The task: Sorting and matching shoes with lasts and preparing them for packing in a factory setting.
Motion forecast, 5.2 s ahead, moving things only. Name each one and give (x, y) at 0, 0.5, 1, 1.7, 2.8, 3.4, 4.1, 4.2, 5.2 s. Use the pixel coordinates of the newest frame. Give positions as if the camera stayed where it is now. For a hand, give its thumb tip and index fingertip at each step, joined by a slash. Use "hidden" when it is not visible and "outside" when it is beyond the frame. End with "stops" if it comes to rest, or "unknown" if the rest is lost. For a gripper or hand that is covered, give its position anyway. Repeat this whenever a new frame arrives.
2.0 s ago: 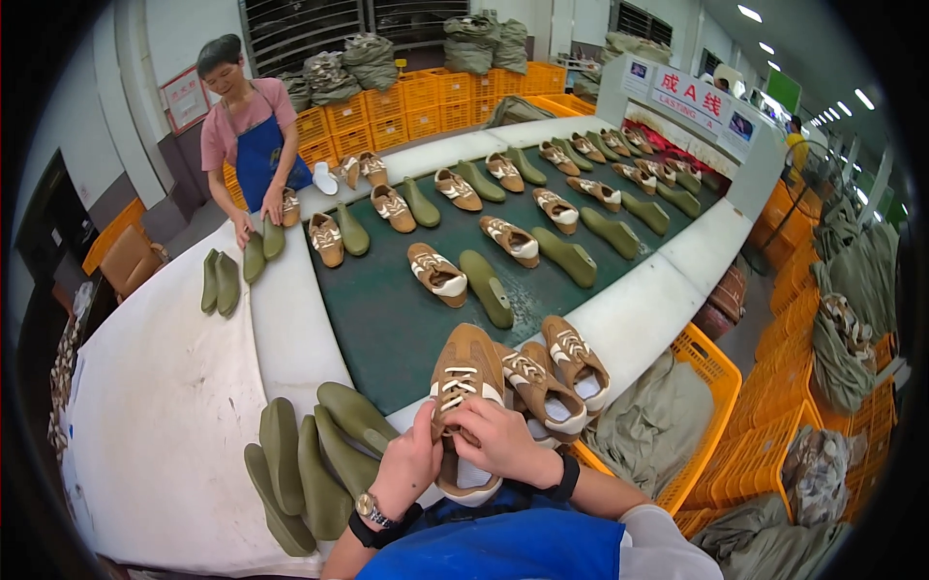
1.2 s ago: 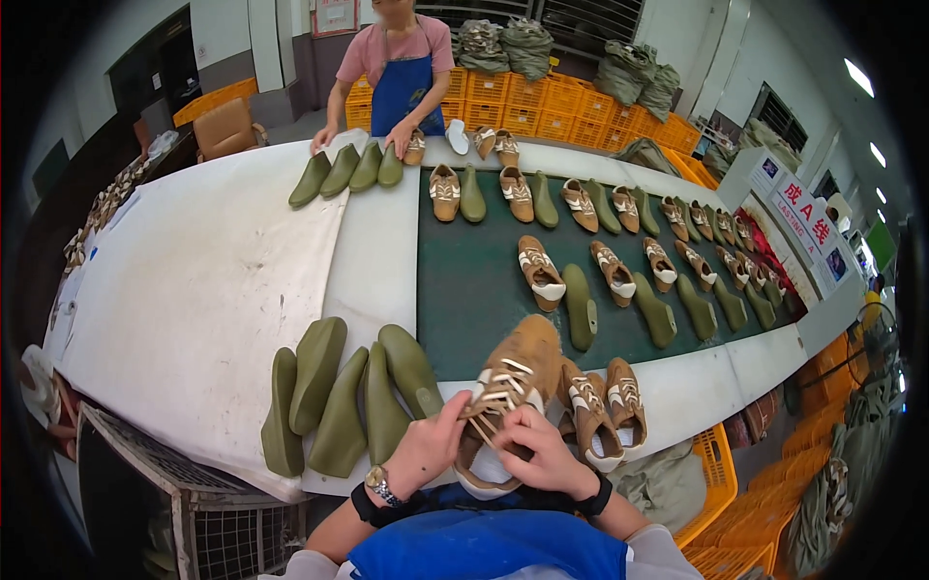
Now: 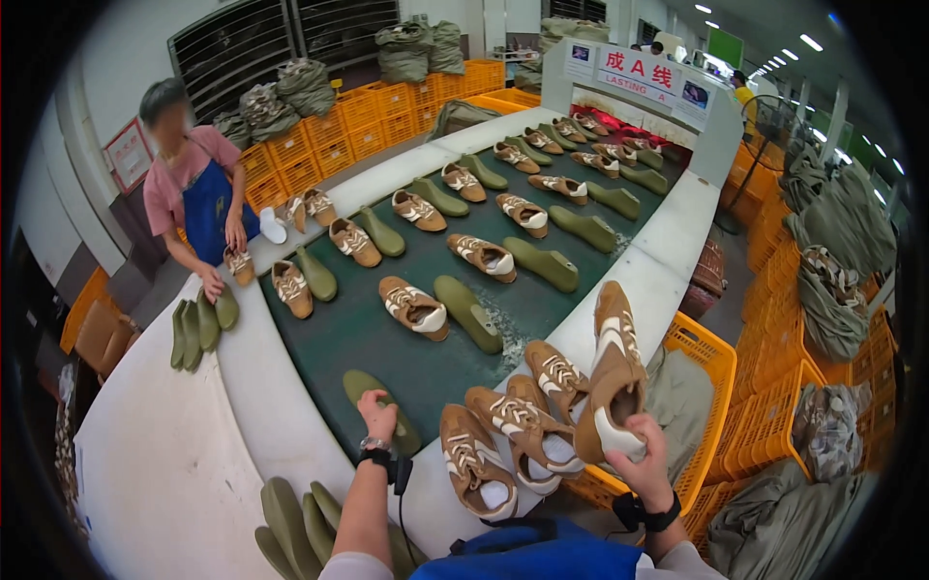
brown sneaker with white stripes: (614, 377) (610, 385) (543, 431) (444, 482) (360, 348) (364, 321) (402, 334) stops
green shoe last: (380, 410) (437, 343) stops
green shoe last: (328, 507) hidden hidden (387, 511) (402, 495) (385, 501) (406, 493) (408, 494) (419, 491)
green shoe last: (318, 532) (318, 532) (318, 532) (318, 532) (318, 532) (318, 532) (318, 532) (318, 532) (342, 538)
left hand: (395, 410)/(388, 400) (411, 369)/(409, 360) (482, 420)/(478, 387) (415, 532)/(360, 513) (420, 510)/(370, 496) (410, 508)/(363, 496) (393, 493)/(394, 488) (396, 492)/(397, 487) (389, 571)/(340, 542)
right hand: (609, 454)/(629, 435) (574, 476)/(598, 449) (502, 526)/(521, 496) (481, 541)/(481, 511) (378, 370)/(373, 354) (348, 352)/(340, 346) (422, 521)/(433, 509) (423, 521)/(434, 508) (423, 533)/(409, 504)

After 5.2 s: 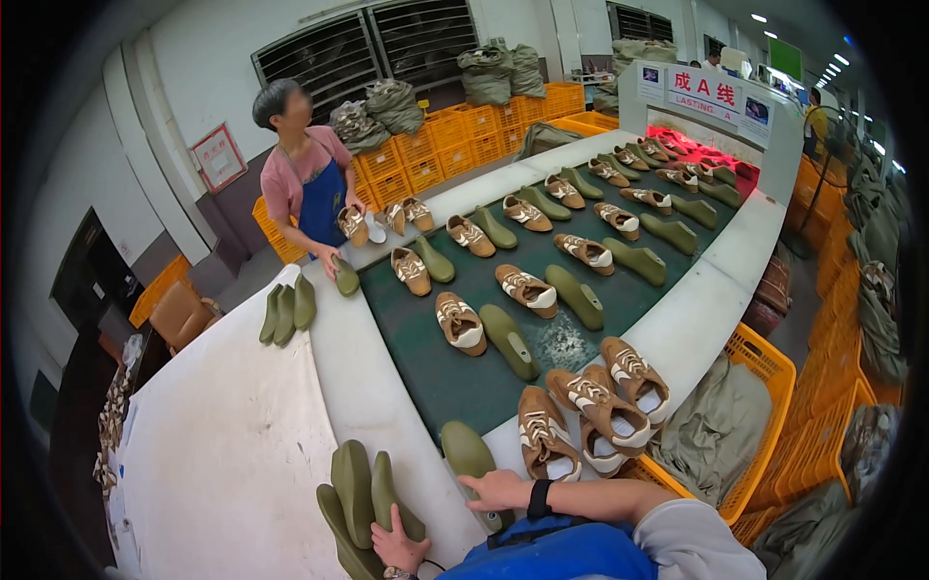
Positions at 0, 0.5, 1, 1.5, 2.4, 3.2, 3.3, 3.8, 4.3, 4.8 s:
green shoe last: (476, 470) (467, 448) (477, 441) (486, 445) (490, 453) (488, 450) (486, 451) (500, 461) (502, 454) (465, 393)
green shoe last: (393, 502) (431, 450) (439, 449) (447, 447) (450, 469) (450, 461) (449, 464) (458, 462) stops
green shoe last: (353, 490) (359, 481) (365, 471) (371, 462) (393, 438) (400, 485) (419, 485) (425, 480) (422, 477) (411, 473)
left hand: (428, 544)/(390, 507) (460, 466)/(444, 447) (433, 446)/(407, 421) (384, 489)/(352, 478) (396, 438)/(376, 415) (402, 516)/(422, 510) (420, 523)/(441, 516) (453, 506)/(441, 488) (463, 504)/(447, 490) (466, 506)/(449, 494)
right hand: (471, 505)/(464, 478) (447, 506)/(441, 478) (450, 507)/(434, 486) (465, 502)/(450, 480) (463, 505)/(446, 488) (457, 501)/(445, 489) (458, 502)/(446, 490) (516, 319)/(503, 322) (501, 493)/(491, 468) (472, 411)/(464, 403)

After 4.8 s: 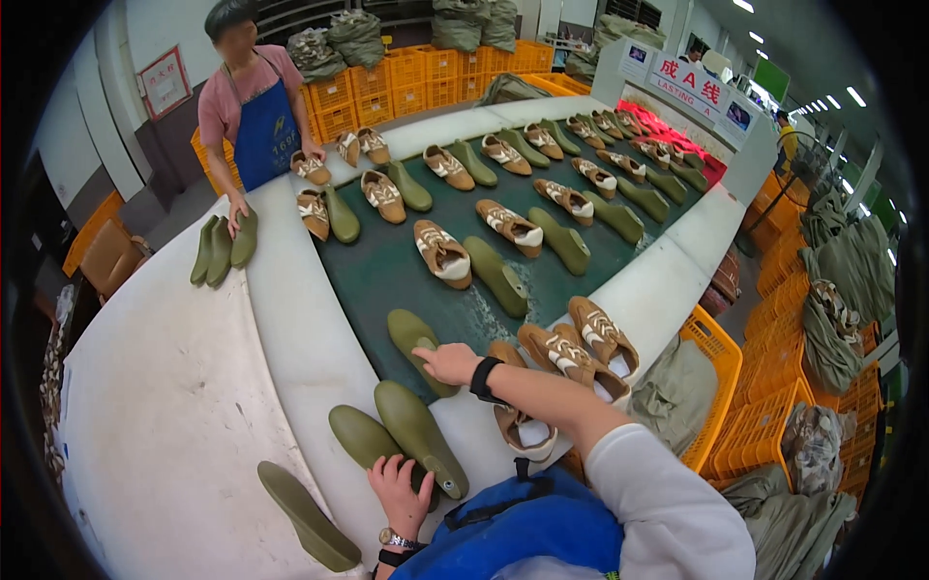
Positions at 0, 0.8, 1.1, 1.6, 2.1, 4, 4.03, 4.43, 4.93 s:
green shoe last: (421, 349) (425, 316) stops
green shoe last: (372, 445) (384, 452) (391, 453) (391, 453) (391, 453) (368, 458) (370, 458) (375, 453) (375, 453)
green shoe last: (308, 516) (308, 516) (308, 516) (308, 516) (308, 516) (308, 516) (308, 516) (294, 512) (309, 492)
brown sneaker with white stripes: (572, 362) (574, 365) (574, 366) (536, 354) (514, 351) (357, 310) (357, 310) (364, 299) (354, 298)
left hand: (431, 478)/(412, 465) (412, 474)/(402, 464) (469, 447)/(466, 430) (528, 397)/(519, 364) (500, 408)/(485, 378) (405, 486)/(366, 467) (408, 485)/(368, 466) (325, 525)/(287, 524) (343, 516)/(303, 498)
right hand: (428, 370)/(419, 360) (597, 388)/(591, 364) (600, 382)/(601, 370) (560, 383)/(566, 369) (541, 372)/(548, 357) (400, 435)/(386, 421) (397, 418)/(386, 406) (379, 328)/(375, 309) (367, 341)/(358, 323)

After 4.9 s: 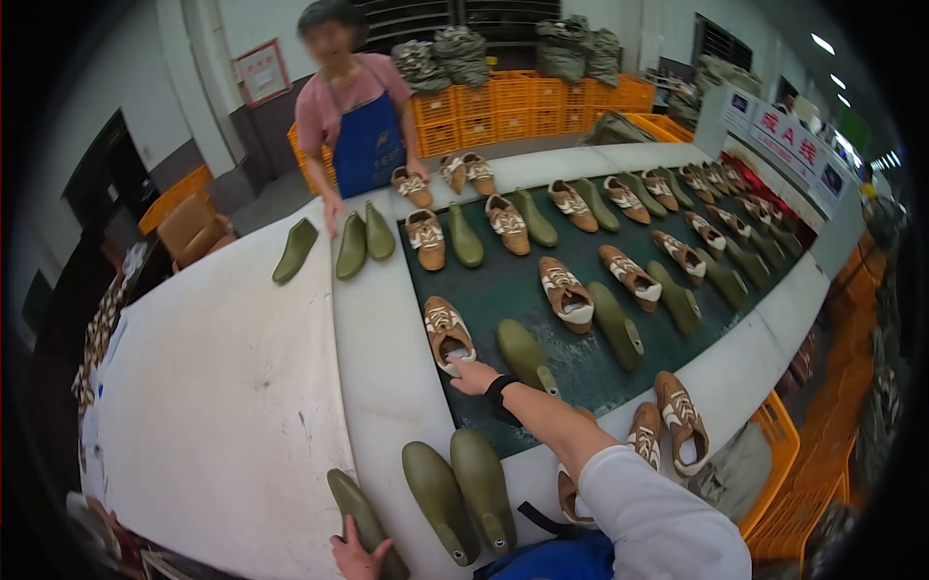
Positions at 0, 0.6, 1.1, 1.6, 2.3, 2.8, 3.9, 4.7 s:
green shoe last: (363, 522) (403, 512) (437, 531) hidden hidden hidden hidden hidden
brown sneaker with white stripes: (681, 420) (681, 420) (672, 431) (628, 439) (615, 435) hidden hidden hidden
left hand: (389, 547)/(352, 522) (416, 532)/(396, 509) (549, 546)/(572, 520) (570, 526)/(589, 484) unknown
right hand: (454, 381)/(447, 361) (623, 444)/(615, 424) (668, 485)/(676, 473) (630, 491)/(639, 477) (648, 576)/(650, 570) unknown

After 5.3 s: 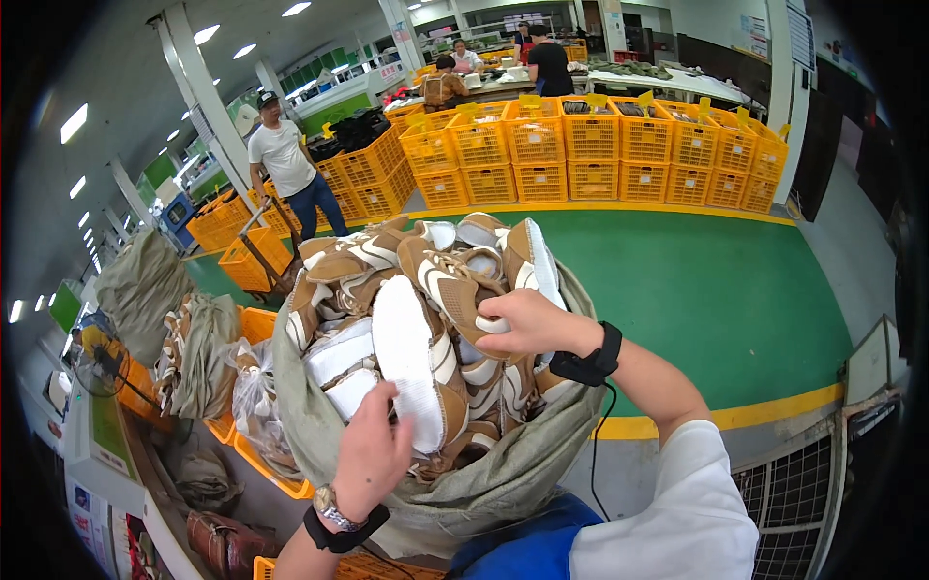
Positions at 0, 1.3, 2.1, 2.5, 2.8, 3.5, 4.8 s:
brown sneaker with white stripes: (418, 362) (315, 462) (308, 449) (300, 442) (312, 448) (345, 404) (256, 446)
brown sneaker with white stripes: (457, 294) (423, 399) stops
brown sneaker with white stripes: hidden hidden (523, 254) (400, 391) (402, 396) (352, 473) (282, 491)
left hand: (419, 432)/(397, 397) (323, 507)/(310, 479) (312, 503)/(302, 472) (296, 488)/(287, 461) (309, 494)/(300, 463) (327, 497)/(296, 456) (288, 518)/(261, 496)
right hand: (483, 345)/(494, 323) (451, 404)/(464, 387) (551, 262)/(531, 250) (383, 327)/(360, 324) (383, 398)/(355, 344) (370, 485)/(323, 467) (336, 414)/(347, 386)

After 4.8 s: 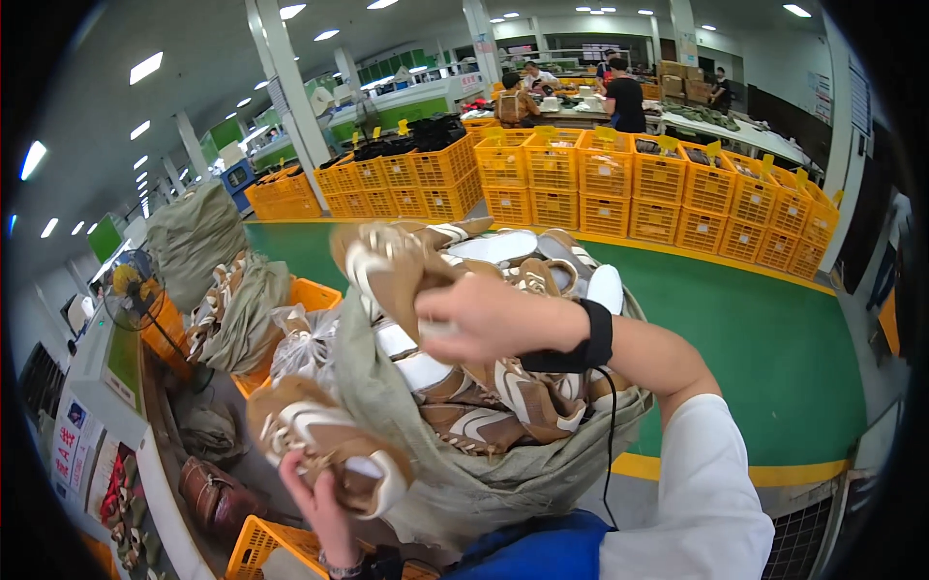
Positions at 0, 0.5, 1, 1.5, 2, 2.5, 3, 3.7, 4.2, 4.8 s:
brown sneaker with white stripes: (312, 399) (307, 441) (313, 438) (308, 445) (317, 414) (374, 395) (334, 435) (247, 416) (334, 407) (332, 412)
brown sneaker with white stripes: (328, 447) (306, 480) (316, 477) (314, 482) (324, 460) (367, 426) (345, 463) (315, 471) (348, 434) (347, 436)
brown sneaker with white stripes: (395, 278) (471, 408) stops
brown sneaker with white stripes: (446, 240) (446, 240) (410, 237) (456, 177) (489, 304) (346, 487) (342, 504) (312, 392) (348, 480) (350, 486)
brown sneaker with white stripes: (381, 283) (381, 283) (381, 283) (381, 283) (381, 283) (381, 283) (381, 283) (381, 283) (381, 283) (416, 279)
left hand: (326, 475)/(303, 448) (304, 496)/(279, 480) (317, 501)/(289, 487) (314, 504)/(286, 489) (327, 489)/(298, 465) (329, 486)/(318, 462) (310, 522)/(310, 500) (294, 484)/(299, 460) (330, 492)/(335, 468) (332, 504)/(341, 482)
right hand: (430, 371)/(443, 348) (523, 482)/(528, 465) (435, 244)/(437, 238) (472, 172)/(462, 171) (544, 320)/(519, 312) outside/(400, 570) (383, 425)/(372, 412) (402, 387)/(352, 353) (363, 411)/(354, 400) (426, 276)/(419, 269)

